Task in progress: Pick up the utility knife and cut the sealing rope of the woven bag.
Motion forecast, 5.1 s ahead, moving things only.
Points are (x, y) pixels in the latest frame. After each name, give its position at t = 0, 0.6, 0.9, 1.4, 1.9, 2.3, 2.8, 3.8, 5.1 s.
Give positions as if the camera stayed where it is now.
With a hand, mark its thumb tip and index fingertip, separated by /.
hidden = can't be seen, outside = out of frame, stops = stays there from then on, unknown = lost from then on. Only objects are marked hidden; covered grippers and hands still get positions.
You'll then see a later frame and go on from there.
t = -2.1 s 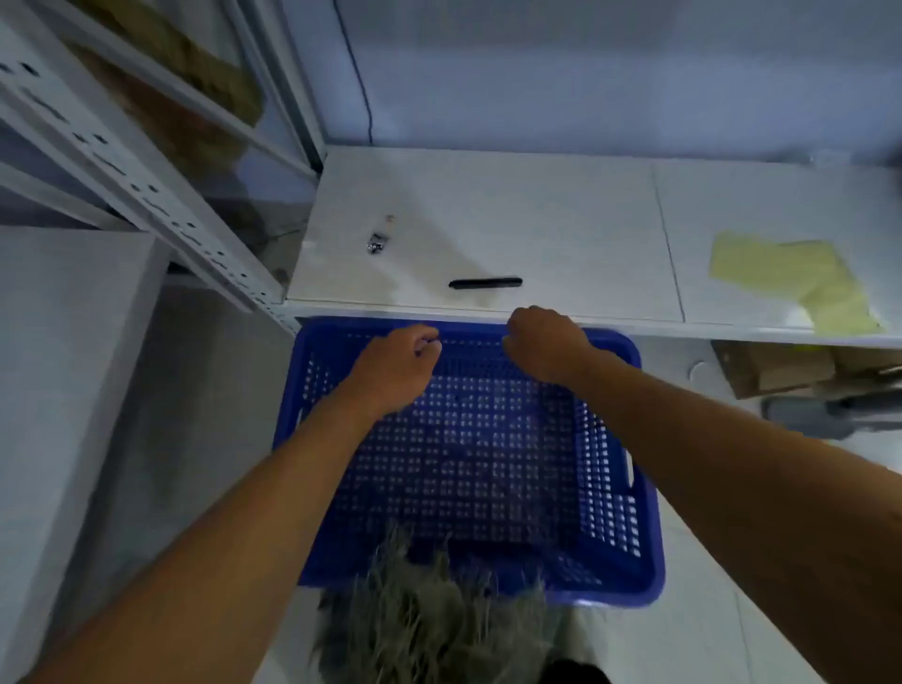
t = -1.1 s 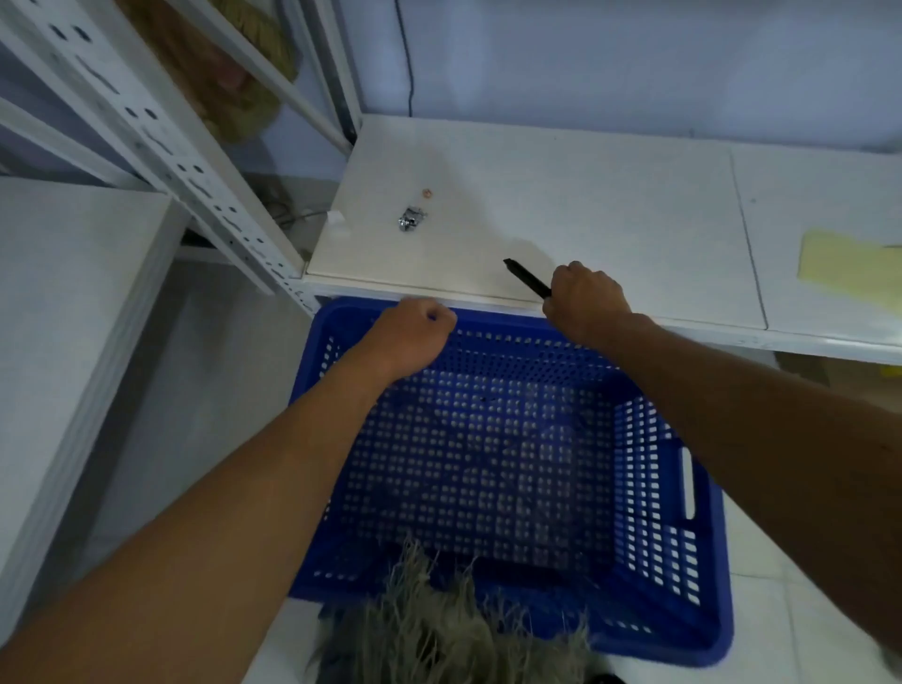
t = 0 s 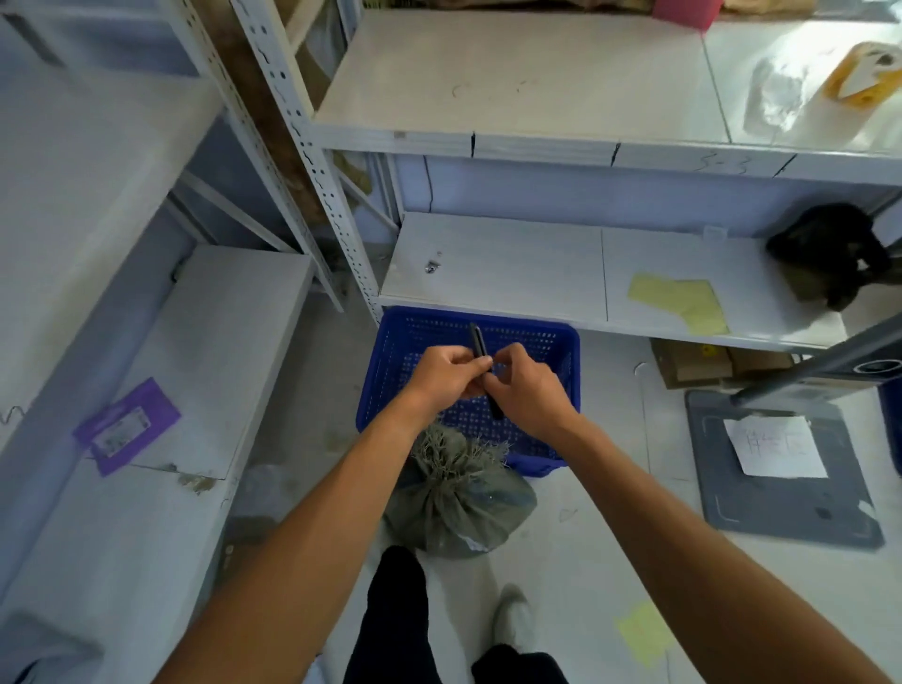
black utility knife: (482, 360) (491, 437) (476, 463) (467, 458) (450, 463) (425, 432) (448, 366) (461, 447) (457, 439)
green woven bag: (459, 496) (459, 496) (458, 502) (457, 503) (445, 493) (429, 505) (445, 452) (457, 472) (469, 466)
left hand: (487, 360)/(487, 373) (471, 440)/(477, 462) (442, 464)/(422, 452) (437, 458)/(439, 458) (428, 473)/(432, 481) (392, 424)/(423, 436) (412, 466)/(397, 402) (257, 357)/(317, 378) (409, 507)/(424, 496)
right hand: (483, 369)/(495, 358) (487, 453)/(495, 450) (479, 470)/(485, 474) (466, 466)/(476, 468) (449, 473)/(445, 482) (414, 453)/(415, 471) (407, 386)/(422, 398) (416, 476)/(421, 454) (437, 486)/(444, 458)

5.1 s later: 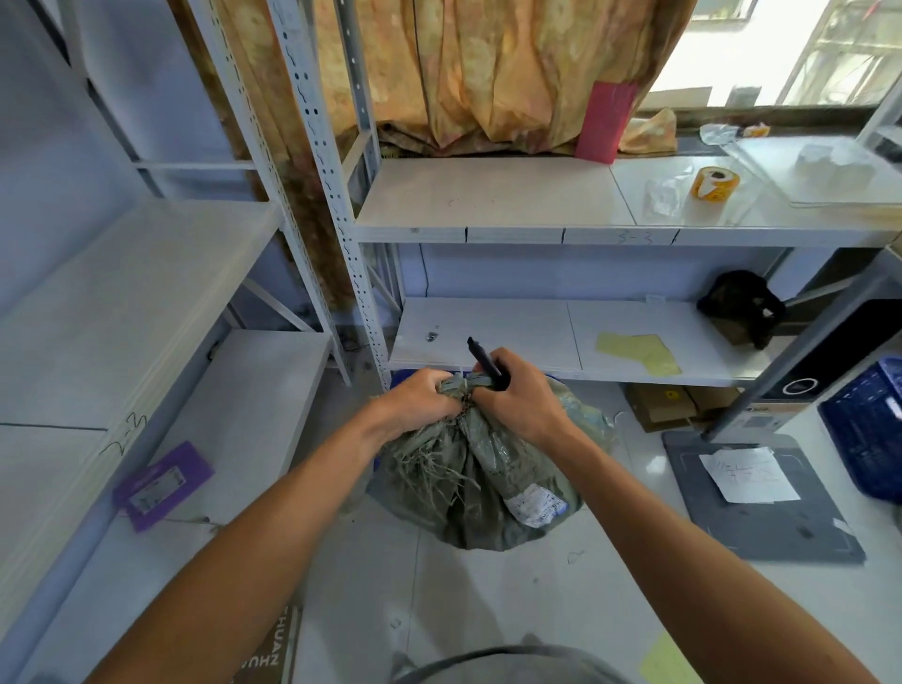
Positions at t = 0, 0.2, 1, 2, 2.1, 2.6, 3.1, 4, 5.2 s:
black utility knife: (486, 362) (483, 343) (488, 356) (480, 366) (472, 366) (494, 374) hidden hidden (577, 441)
green woven bag: (482, 472) (475, 467) (463, 479) (449, 478) (449, 478) (450, 459) (456, 474) (451, 479) (447, 477)
white sealing tie: hidden hidden (450, 364) (427, 347) (427, 346) (434, 336) (444, 344) stops
left hand: (460, 412)/(467, 407) (465, 404)/(474, 394) (471, 380)/(476, 391) (455, 368)/(458, 374) (454, 364)/(458, 370) (460, 356)/(464, 357) (468, 373)/(475, 380) (468, 378)/(476, 384) (460, 377)/(466, 389)
right hand: (476, 392)/(479, 377) (468, 368)/(474, 373) (493, 353)/(469, 358) (486, 389)/(472, 402) (481, 390)/(471, 406) (492, 399)/(485, 402) (493, 374)/(489, 400) (487, 385)/(489, 397) (480, 372)/(496, 385)

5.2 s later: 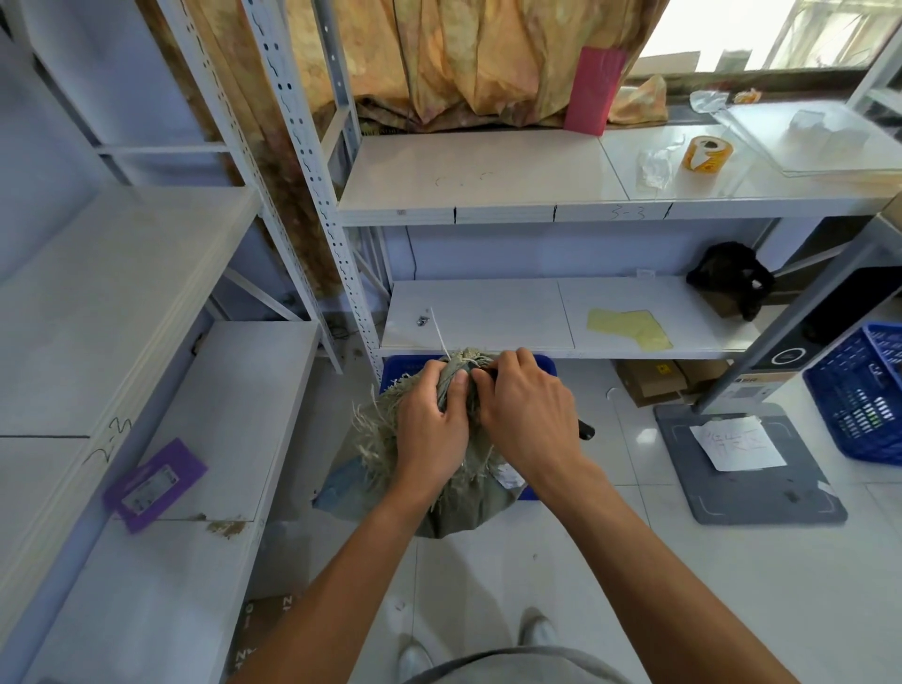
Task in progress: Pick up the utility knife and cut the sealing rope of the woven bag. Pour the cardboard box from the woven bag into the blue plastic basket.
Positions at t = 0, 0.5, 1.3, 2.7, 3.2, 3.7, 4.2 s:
black utility knife: (584, 430) (579, 400) (505, 352) (494, 339) (502, 351) (477, 363) (497, 375)
green woven bag: (451, 472) (446, 470) (454, 463) (478, 472) (482, 476) (485, 512) (454, 525)
white sealing tie: (443, 338) (432, 330) (463, 316) (445, 336) (463, 355) (464, 397) (497, 421)
left hand: (460, 369)/(466, 381) (450, 359)/(454, 372) (474, 346)/(466, 369) (463, 362)/(465, 357) (469, 389)/(472, 399) (464, 417)/(453, 412) (449, 432)/(439, 423)
right hand: (481, 363)/(497, 375) (471, 358)/(494, 369) (495, 353)/(517, 362) (498, 359)/(481, 361) (484, 369)/(478, 361) (465, 378)/(478, 398) (495, 383)/(500, 396)

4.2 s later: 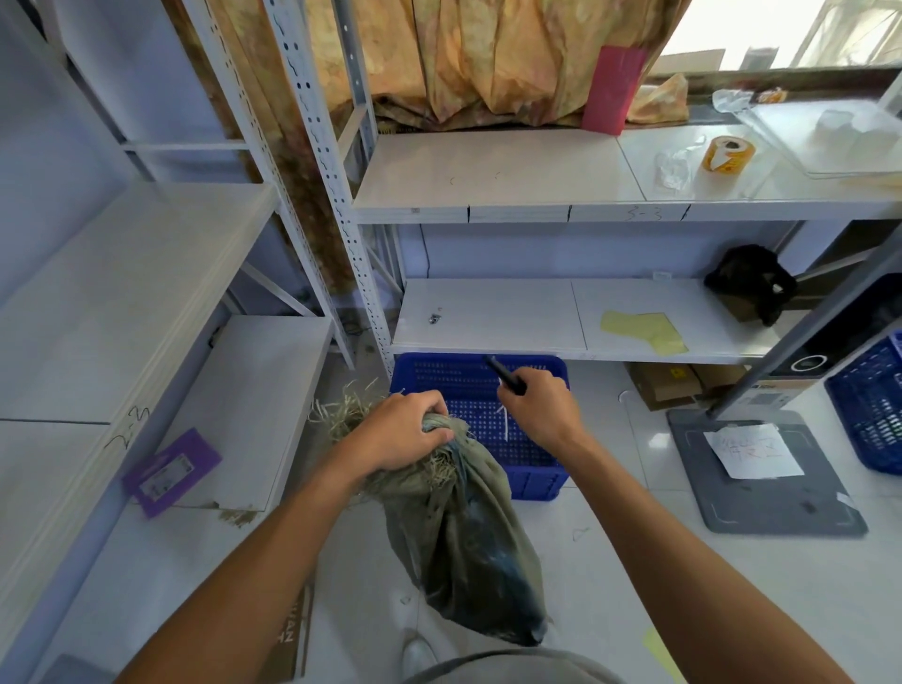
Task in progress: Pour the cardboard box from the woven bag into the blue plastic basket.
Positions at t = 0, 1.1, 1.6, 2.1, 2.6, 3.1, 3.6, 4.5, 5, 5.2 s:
black utility knife: (506, 375) (475, 367) (476, 368) (526, 317) (573, 312) (578, 276) (526, 243) (520, 232) (524, 232) (523, 225)
green woven bag: (458, 522) (468, 496) (462, 481) (510, 467) (551, 451) (531, 390) (475, 323) (513, 315) (529, 316) (527, 313)
left hand: (456, 430)/(446, 421) (446, 416)/(446, 387) (451, 389)/(456, 366) (455, 338)/(466, 346) (504, 342)/(511, 317) (478, 304)/(473, 281) (415, 291)/(433, 280) (487, 259)/(473, 246) (519, 260)/(520, 254) (528, 253)/(519, 259)
right hand: (503, 383)/(508, 396) (463, 380)/(473, 394) (458, 392)/(456, 369) (503, 339)/(503, 342) (555, 340)/(558, 337) (553, 289)/(559, 291) (515, 256)/(522, 254) (508, 244)/(511, 241) (509, 246)/(510, 248) (507, 243)/(515, 241)

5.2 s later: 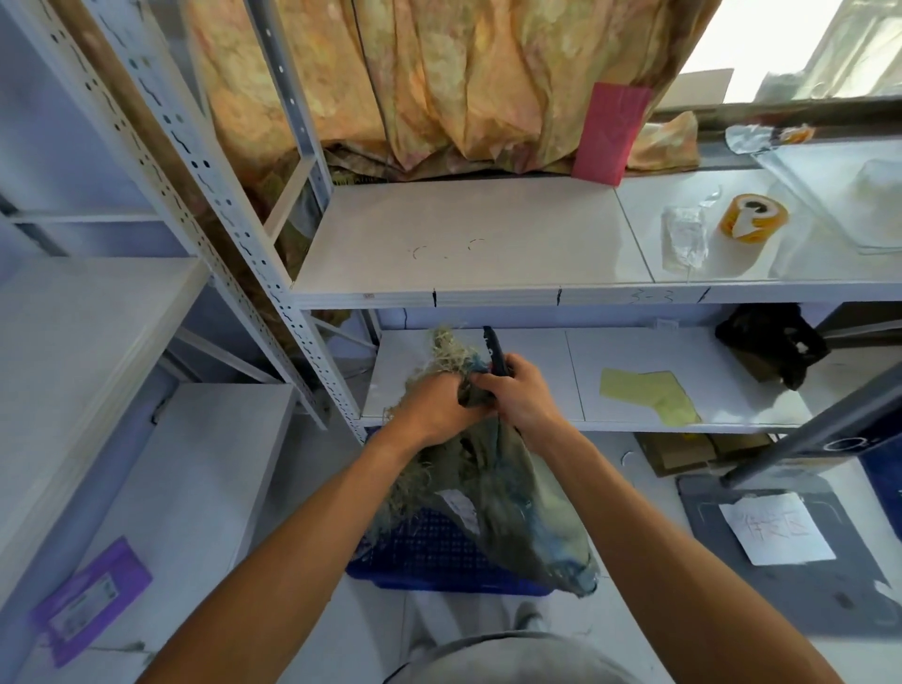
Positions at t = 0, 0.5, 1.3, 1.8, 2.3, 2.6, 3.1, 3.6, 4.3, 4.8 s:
black utility knife: (495, 353) (517, 358) (543, 385) (529, 397) (550, 411) (558, 406) (567, 424) (569, 438) (552, 424) (552, 425)
green woven bag: (500, 487) (476, 460) (447, 417) (423, 431) (415, 441) (412, 440) (415, 455) (435, 464) (454, 478) (458, 474)
left hand: (500, 403)/(490, 397) (464, 366)/(459, 364) (416, 286)/(410, 306) (365, 279)/(395, 292) (360, 302)/(383, 312) (345, 308)/(366, 312) (314, 341)/(339, 341) (338, 403)/(335, 417) (377, 441)/(376, 451) (380, 446)/(382, 454)
right hand: (474, 377)/(484, 375) (507, 370)/(515, 381) (539, 401)/(550, 366) (528, 406)/(543, 390) (534, 412)/(548, 418) (536, 415)/(552, 416) (555, 433)/(563, 440) (566, 449)/(571, 450) (544, 432)/(547, 434) (545, 431)/(548, 435)

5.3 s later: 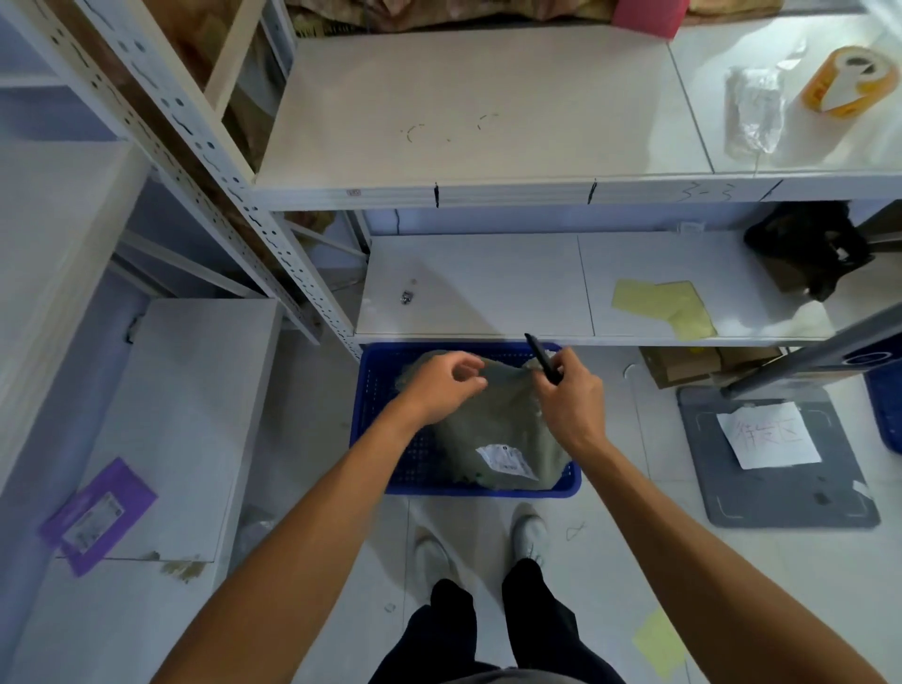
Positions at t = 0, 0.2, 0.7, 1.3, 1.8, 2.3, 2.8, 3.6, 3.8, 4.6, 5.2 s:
black utility knife: (543, 358) (527, 358) (535, 365) (520, 361) (500, 363) (515, 359) (531, 348) (549, 312) (550, 316) (551, 344) (556, 324)
green woven bag: (493, 423) (494, 434) (490, 427) (471, 399) (454, 399) (461, 392) (470, 386) (467, 358) (466, 355) (475, 367) (485, 353)
left hand: (484, 380)/(483, 365) (529, 411)/(518, 367) (506, 361)/(523, 355) (444, 333)/(473, 323) (411, 323)/(430, 317) (414, 326)/(436, 320) (398, 332)/(405, 320) (403, 292)/(413, 284) (404, 285)/(417, 273) (440, 300)/(443, 285) (427, 261)/(428, 242)
right hand: (535, 363)/(541, 370) (518, 369)/(526, 376) (526, 378)/(552, 344) (505, 365)/(539, 327) (482, 376)/(513, 319) (517, 363)/(516, 358) (531, 353)/(531, 355) (541, 322)/(542, 326) (542, 324)/(543, 330) (552, 355)/(550, 352) (551, 326)/(554, 322)

